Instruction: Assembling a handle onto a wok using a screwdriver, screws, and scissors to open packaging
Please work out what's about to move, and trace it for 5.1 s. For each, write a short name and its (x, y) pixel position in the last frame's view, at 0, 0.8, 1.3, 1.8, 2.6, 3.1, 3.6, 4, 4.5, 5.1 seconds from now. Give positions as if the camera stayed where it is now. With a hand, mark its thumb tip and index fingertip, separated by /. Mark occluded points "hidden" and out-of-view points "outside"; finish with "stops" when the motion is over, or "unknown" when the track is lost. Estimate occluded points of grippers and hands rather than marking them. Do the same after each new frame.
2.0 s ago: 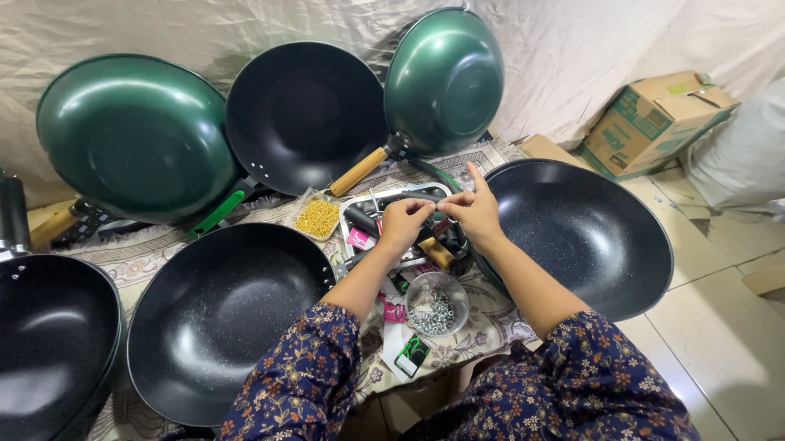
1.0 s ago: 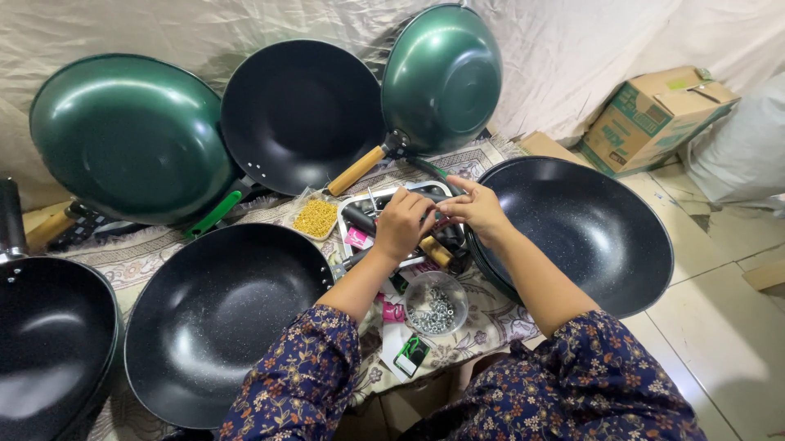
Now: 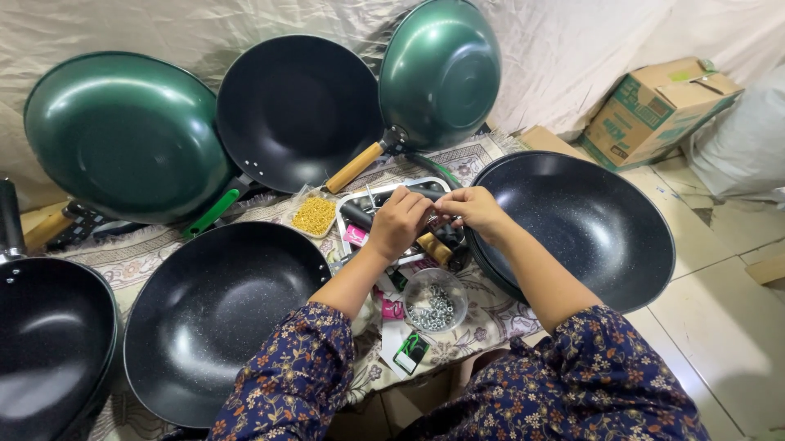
small silver screw: (433, 205) (432, 205) (435, 206) (437, 208) (436, 209) (437, 208) (434, 208) (434, 209) (428, 210) (408, 221)
left hand: (432, 202)/(429, 205) (430, 203)/(429, 206) (432, 203)/(431, 209) (435, 209)/(434, 208) (432, 213)/(432, 210) (433, 212)/(432, 210) (432, 210)/(431, 209) (429, 209)/(427, 211) (423, 213)/(420, 214) (402, 225)/(402, 221)
right hand: (437, 206)/(438, 208) (438, 208)/(437, 207) (437, 208)/(440, 208) (435, 209)/(439, 208) (438, 210)/(439, 206) (437, 210)/(440, 207) (436, 208)/(438, 206) (437, 206)/(440, 206) (434, 210)/(437, 209) (423, 213)/(417, 210)

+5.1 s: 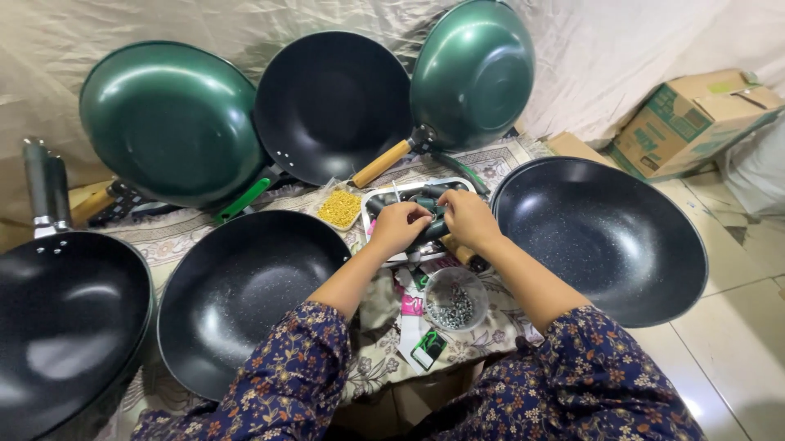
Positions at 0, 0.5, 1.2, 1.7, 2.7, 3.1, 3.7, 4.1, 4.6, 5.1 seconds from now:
black wok handle: (430, 233) (414, 237) (409, 235) (398, 242) (399, 240) (402, 238) (402, 236) (391, 242) (402, 234) (402, 234)
left hand: (426, 221)/(427, 217) (387, 252)/(386, 237) (384, 254)/(383, 237) (357, 256)/(360, 245) (366, 265)/(363, 249) (365, 260)/(362, 249) (363, 261)/(360, 249) (362, 263)/(355, 248) (364, 314)/(352, 275) (358, 293)/(353, 280)
right hand: (448, 210)/(442, 207) (453, 233)/(437, 219) (458, 221)/(447, 214) (436, 241)/(420, 222) (432, 245)/(421, 219) (439, 241)/(428, 217) (439, 239)/(431, 217) (399, 256)/(387, 223) (378, 303)/(373, 278) (371, 292)/(377, 286)

